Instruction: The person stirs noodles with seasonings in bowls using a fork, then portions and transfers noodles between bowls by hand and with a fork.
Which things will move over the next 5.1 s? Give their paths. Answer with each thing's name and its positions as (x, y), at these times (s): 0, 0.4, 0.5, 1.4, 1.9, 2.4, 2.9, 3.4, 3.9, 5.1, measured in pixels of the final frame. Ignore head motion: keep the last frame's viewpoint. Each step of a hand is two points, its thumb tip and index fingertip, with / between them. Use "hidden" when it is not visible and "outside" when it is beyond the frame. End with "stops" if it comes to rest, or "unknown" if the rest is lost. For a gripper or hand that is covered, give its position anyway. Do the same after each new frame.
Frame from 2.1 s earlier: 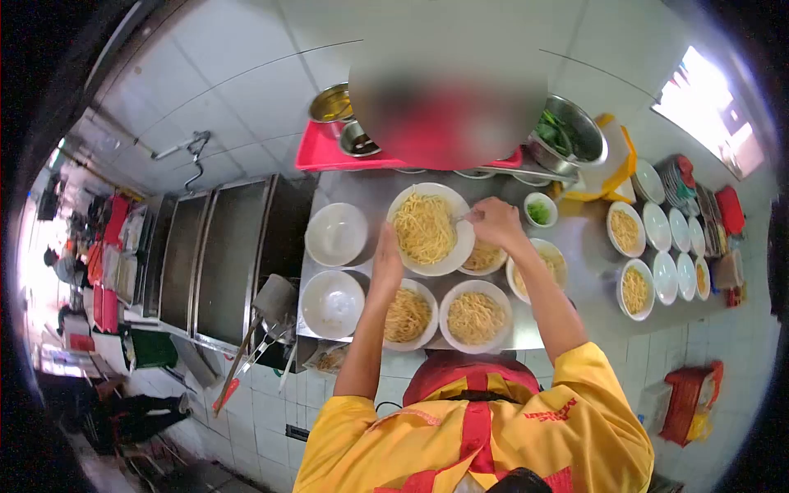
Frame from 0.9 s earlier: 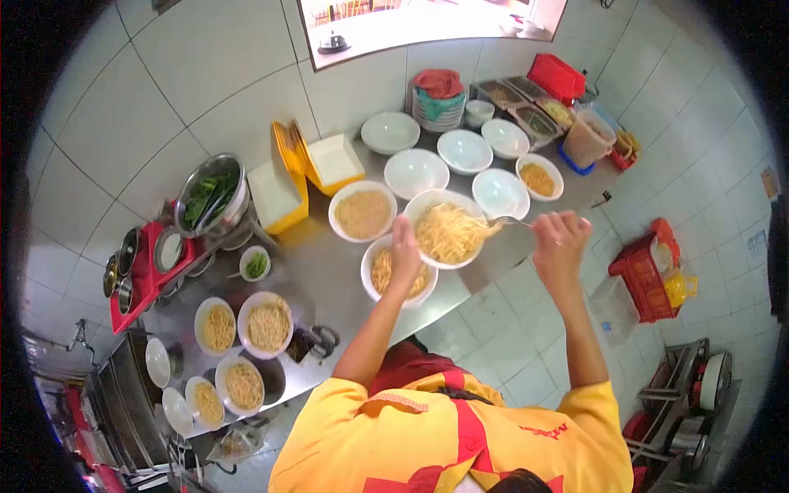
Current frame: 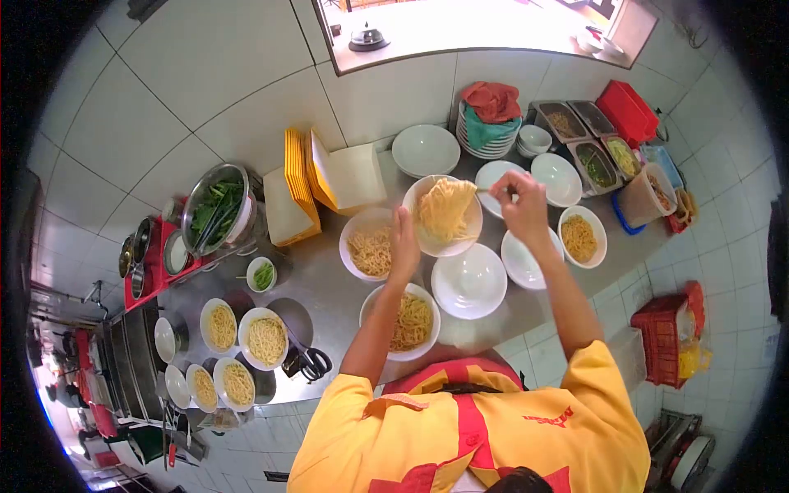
metal fork: (486, 190) hidden hidden hidden hidden (478, 197) (451, 198) (479, 186) hidden (186, 373)
white mixing bowl: (443, 216) (442, 193) (441, 197) (441, 193) (445, 196) (421, 185) (321, 317) (254, 395) (184, 394) (187, 326)
portion of yellow noodles: (445, 208) (448, 196) (451, 204) (462, 217) (462, 217) (462, 217) (444, 216) stops
left hand: (403, 208)/(410, 200) (418, 177)/(418, 164) (423, 182)/(422, 169) (429, 195)/(427, 176) (433, 201)/(429, 178) (409, 190)/(399, 169) (294, 359)/(282, 340) (236, 434)/(232, 421) (164, 418)/(166, 407) (193, 417)/(199, 410)
right hand: (495, 191)/(495, 192) (481, 171)/(480, 171) (483, 170)/(484, 168) (472, 197)/(473, 196) (469, 201)/(472, 196) (486, 193)/(484, 188) (461, 196)/(463, 193) (494, 179)/(492, 177) (496, 195)/(502, 187) (186, 371)/(187, 369)

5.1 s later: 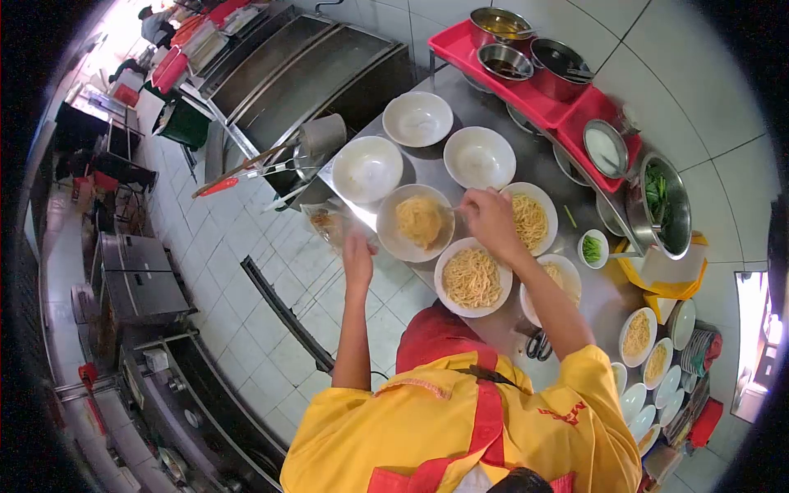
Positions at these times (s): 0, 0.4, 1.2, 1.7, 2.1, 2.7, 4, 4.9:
metal fork: (454, 208) (552, 294) (655, 412) (665, 447) (654, 431) (647, 425) (666, 438) (648, 418)
white mixing bowl: (415, 223) (419, 219) (629, 382) (644, 399) (639, 402) (641, 403) stops
portion of yellow noodles: (419, 221) (419, 219) (637, 392) (650, 419) (644, 410) (642, 407) (653, 414) (637, 409)
left hand: (357, 227)/(368, 225) (377, 218)/(394, 212) (630, 374)/(626, 359) (652, 393)/(647, 378) (643, 386)/(640, 378) (649, 392)/(647, 379) (652, 393)/(649, 386) (657, 402)/(659, 395)
right hand: (461, 209)/(463, 208) (453, 216)/(462, 212) (656, 413)/(658, 413) (662, 457)/(661, 459) (652, 435)/(651, 438) (648, 428)/(648, 428) (666, 444)/(664, 448) (648, 422)/(649, 425)

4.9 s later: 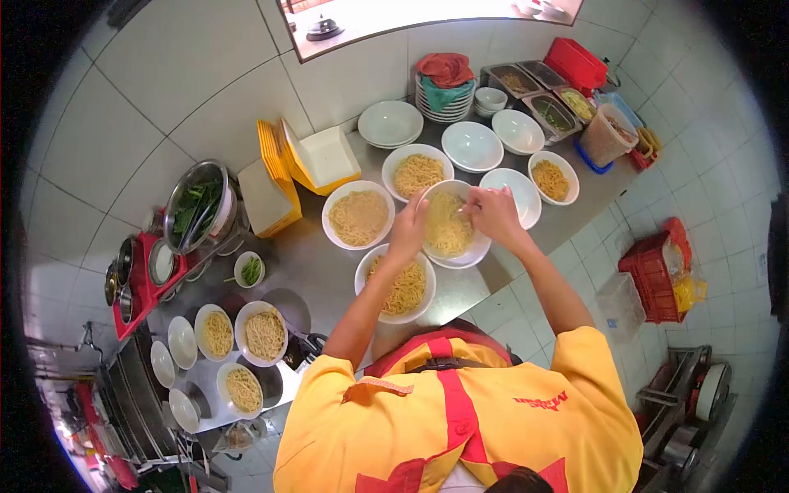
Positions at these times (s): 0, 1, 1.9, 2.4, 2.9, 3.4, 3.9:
metal fork: (464, 210) (476, 219) (462, 215) (361, 251) (264, 289) (196, 317) (218, 335)
white mixing bowl: (449, 217) (448, 216) (436, 204) (263, 356) (204, 424) (204, 397) (203, 394)
portion of yellow noodles: (448, 226) (462, 241) (455, 235) stops
portion of yellow noodles: (217, 334) (217, 334) (217, 334) (217, 334) (217, 334) (201, 336) (215, 337)
left hand: (427, 203)/(429, 192) (438, 218)/(440, 192) (419, 204)/(419, 181) (239, 390)/(238, 374) (197, 445)/(199, 436) (201, 414)/(203, 409) (193, 372)/(195, 364)
right hand: (472, 208)/(478, 205) (489, 204)/(491, 202) (483, 207)/(485, 204) (493, 194)/(477, 185) (273, 294)/(272, 285) (200, 315)/(201, 309) (217, 325)/(217, 325)

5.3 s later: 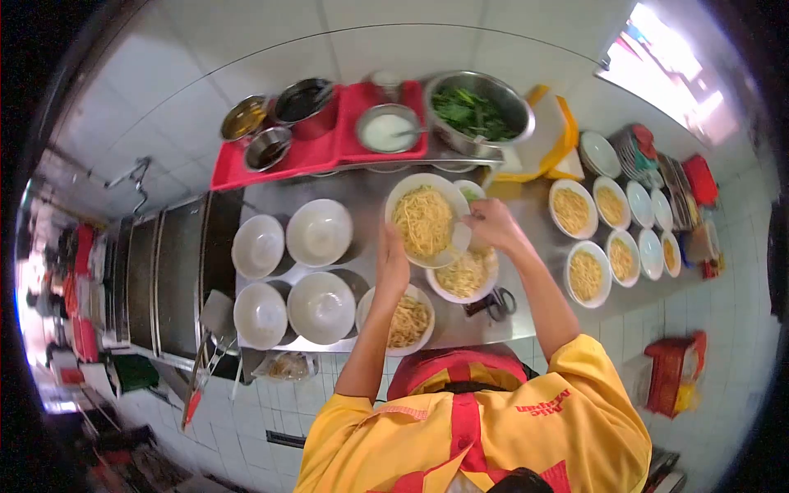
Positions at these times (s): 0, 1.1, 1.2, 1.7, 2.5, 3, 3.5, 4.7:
metal fork: (461, 219) (686, 232) (696, 230) (672, 222) (650, 206) hidden hidden hidden
white mixing bowl: (428, 219) (654, 220) (646, 219) (647, 218) (655, 191) (657, 198) (657, 194) (396, 242)
portion of yellow noodles: (423, 222) (666, 224) (663, 224) (655, 221) (649, 210) (643, 213) stops
left hand: (381, 215)/(396, 206) (651, 210)/(641, 207) (647, 206)/(634, 200) (648, 201)/(638, 197) (654, 193)/(662, 181) (653, 198)/(664, 187) (656, 197)/(665, 187) (363, 248)/(351, 246)
right hand: (462, 219)/(474, 221) (693, 238)/(694, 241) (702, 238)/(702, 240) (676, 224)/(676, 225) (655, 205)/(656, 207) (655, 212)/(654, 211) (657, 213)/(657, 213) (624, 240)/(623, 232)

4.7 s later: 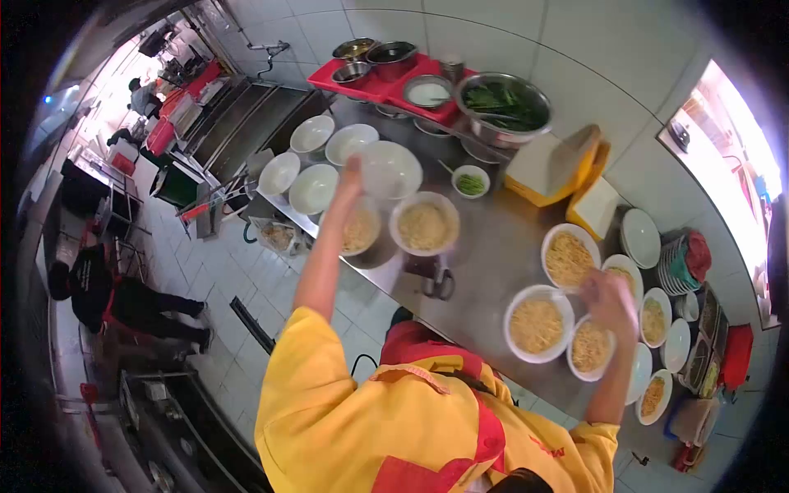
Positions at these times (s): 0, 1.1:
white mixing bowl: (359, 228) (343, 224)
left hand: (357, 156)/(359, 158) (316, 223)/(338, 229)
right hand: (584, 292)/(588, 284) (369, 217)/(379, 214)

